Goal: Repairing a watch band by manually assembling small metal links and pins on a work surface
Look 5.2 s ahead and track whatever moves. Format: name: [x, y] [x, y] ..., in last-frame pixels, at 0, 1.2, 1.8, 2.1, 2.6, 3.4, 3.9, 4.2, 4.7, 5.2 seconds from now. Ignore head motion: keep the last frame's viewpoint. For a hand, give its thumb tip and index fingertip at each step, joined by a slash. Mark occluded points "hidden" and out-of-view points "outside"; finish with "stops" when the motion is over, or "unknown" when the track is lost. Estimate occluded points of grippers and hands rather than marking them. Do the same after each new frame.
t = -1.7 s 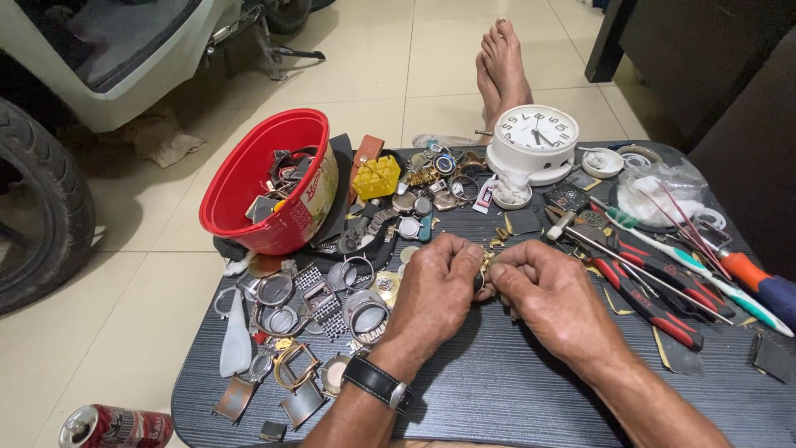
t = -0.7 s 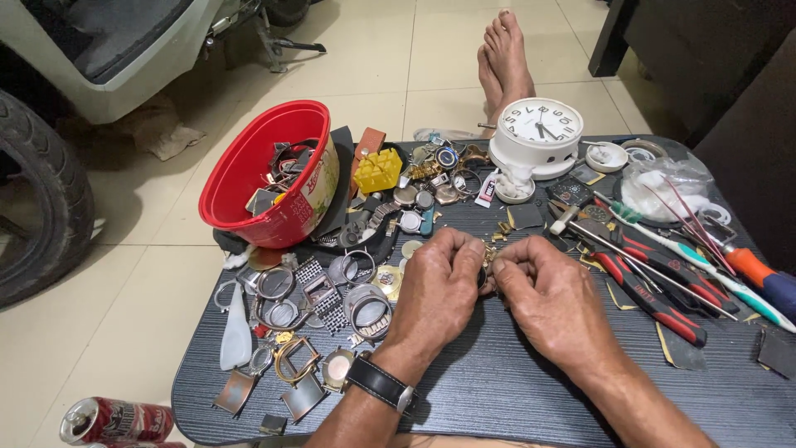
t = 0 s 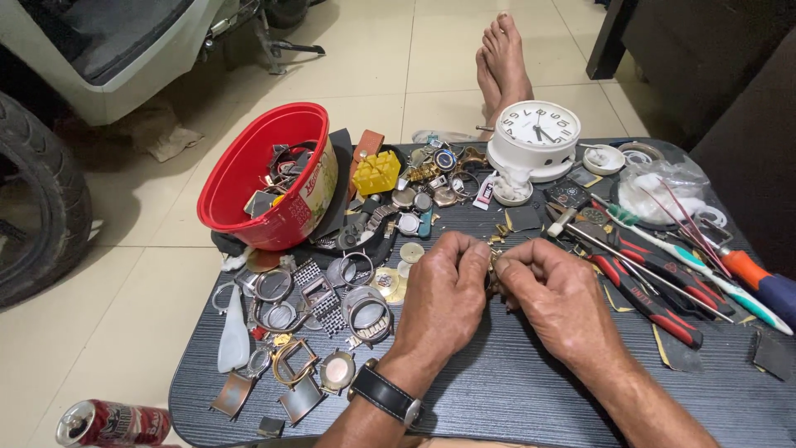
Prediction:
small metal hammer: [586, 235] [586, 235] [580, 232] [579, 231] [543, 234] [533, 265] [541, 261] [531, 270] [530, 269] [543, 261]
left hand: [473, 249]/[485, 262] [494, 288]/[505, 274] [507, 285]/[502, 285] [508, 290]/[504, 287] [508, 287]/[499, 286] [507, 283]/[504, 279] [503, 283]/[502, 278] [504, 286]/[502, 277] stops
right hand: [500, 270]/[493, 273] [508, 269]/[503, 259] [590, 245]/[605, 234] [589, 244]/[606, 247] [552, 258]/[561, 251] [556, 296]/[556, 283] [562, 289]/[564, 279] [553, 298]/[552, 285] [552, 296]/[551, 286] [561, 288]/[561, 278]

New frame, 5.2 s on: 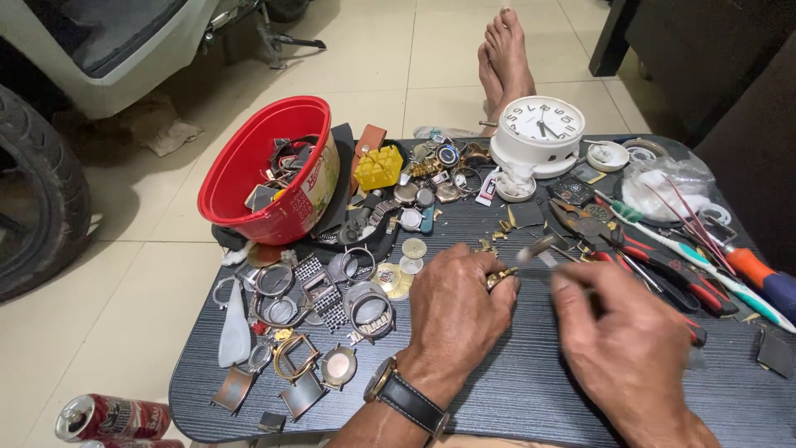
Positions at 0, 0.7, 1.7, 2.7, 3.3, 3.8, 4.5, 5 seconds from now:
gold watch with metal link band: [499, 276] [496, 277] [489, 249] [499, 271] [484, 250] [488, 251] [504, 246] [503, 251]
small metal hammer: [546, 258] [531, 266] [594, 214] [599, 232] stops
left hand: [508, 285]/[500, 276] [507, 284]/[498, 277] [503, 253]/[496, 260] [513, 278]/[509, 257] [466, 245]/[480, 256] [467, 244]/[483, 256] [495, 251]/[496, 256] [495, 249]/[496, 254]
right hand: [564, 285]/[564, 274] [550, 294]/[549, 285] [612, 233]/[612, 228] [528, 262]/[527, 241] [511, 242]/[498, 230] [505, 248]/[507, 243] [515, 238]/[515, 224] [513, 243]/[508, 232]

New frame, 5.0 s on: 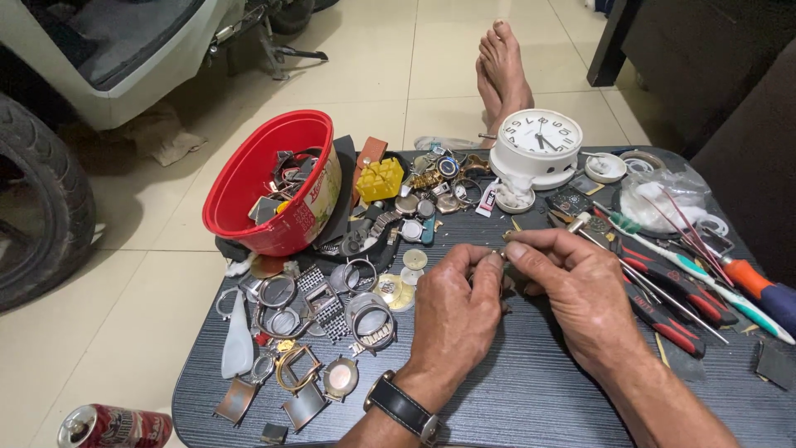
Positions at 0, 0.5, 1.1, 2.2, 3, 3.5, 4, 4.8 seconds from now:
gold watch with metal link band: [504, 264] [502, 259] [502, 265] [499, 269] [483, 264] [484, 264] [504, 273] [503, 269]
left hand: [495, 263]/[496, 267] [493, 263]/[496, 270] [494, 268]/[501, 270] [501, 271]/[502, 281] [460, 248]/[471, 253] [466, 253]/[478, 261] [489, 253]/[498, 260] [492, 250]/[502, 263]
right hand: [513, 256]/[508, 245] [515, 259]/[510, 247] [514, 269]/[501, 257] [516, 273]/[502, 261] [508, 287]/[505, 266] [509, 288]/[508, 275] [525, 247]/[529, 224] [519, 256]/[518, 231]

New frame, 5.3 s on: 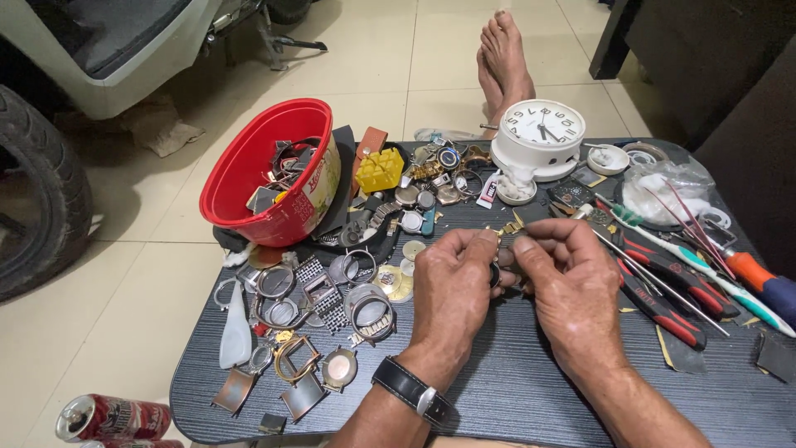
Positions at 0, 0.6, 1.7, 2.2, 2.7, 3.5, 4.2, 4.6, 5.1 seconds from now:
right hand: [521, 247]/[527, 233] [520, 252]/[528, 232] [518, 258]/[523, 246] [525, 250]/[528, 237] [501, 259]/[498, 249] [510, 252]/[502, 257] stops

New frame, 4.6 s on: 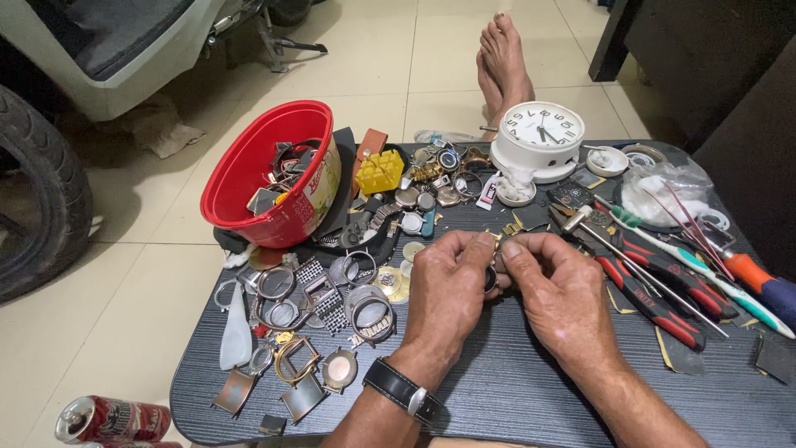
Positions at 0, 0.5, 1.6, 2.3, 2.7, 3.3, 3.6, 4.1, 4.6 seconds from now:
small metal hammer: [598, 238] [598, 238] [598, 238] [598, 238] [598, 238] [598, 238] [598, 238] [587, 228] [589, 224]
left hand: [490, 241]/[499, 255] [489, 241]/[498, 254] [490, 239]/[497, 257] [483, 243]/[497, 254] [488, 241]/[497, 260] [495, 268]/[502, 282] [496, 278]/[497, 277] [501, 283]/[495, 287] [504, 281]/[497, 283]
right hand: [509, 253]/[503, 257] [506, 253]/[501, 257] [514, 255]/[504, 259] [513, 252]/[503, 255] [513, 258]/[499, 260] [509, 268]/[498, 261] [514, 269]/[502, 266] [604, 236]/[619, 239] [600, 235]/[612, 252]

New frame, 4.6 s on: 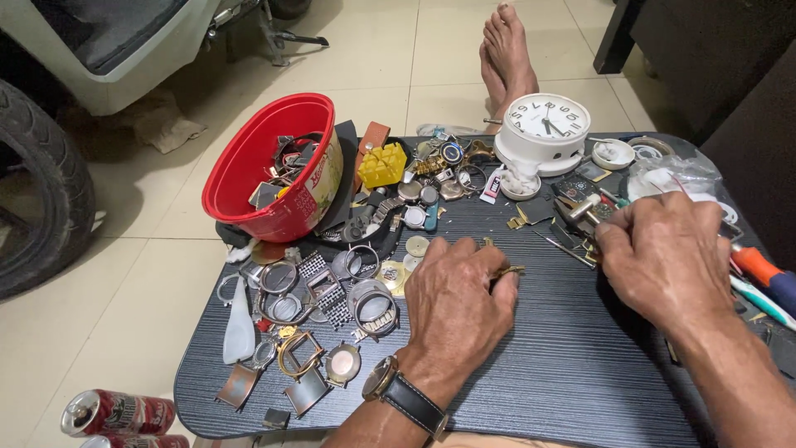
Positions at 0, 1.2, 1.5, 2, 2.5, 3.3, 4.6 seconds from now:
gold watch with metal link band: [507, 273] [501, 273] [498, 275] [502, 272] [498, 247] [503, 259] [507, 271]
small metal hammer: [595, 219] [542, 252] [531, 262] [546, 252] [610, 207] [599, 217] [540, 260]
left hand: [508, 277]/[500, 279] [511, 278]/[504, 273] [507, 277]/[501, 276] [510, 277]/[502, 274] [504, 253]/[497, 256] [508, 262]/[505, 271] [506, 276]/[508, 271]
right hand: [605, 231]/[617, 248] [557, 274]/[554, 262] [548, 279]/[541, 270] [560, 271]/[559, 259] [627, 222]/[628, 212] [611, 226]/[618, 223] [555, 279]/[554, 276]

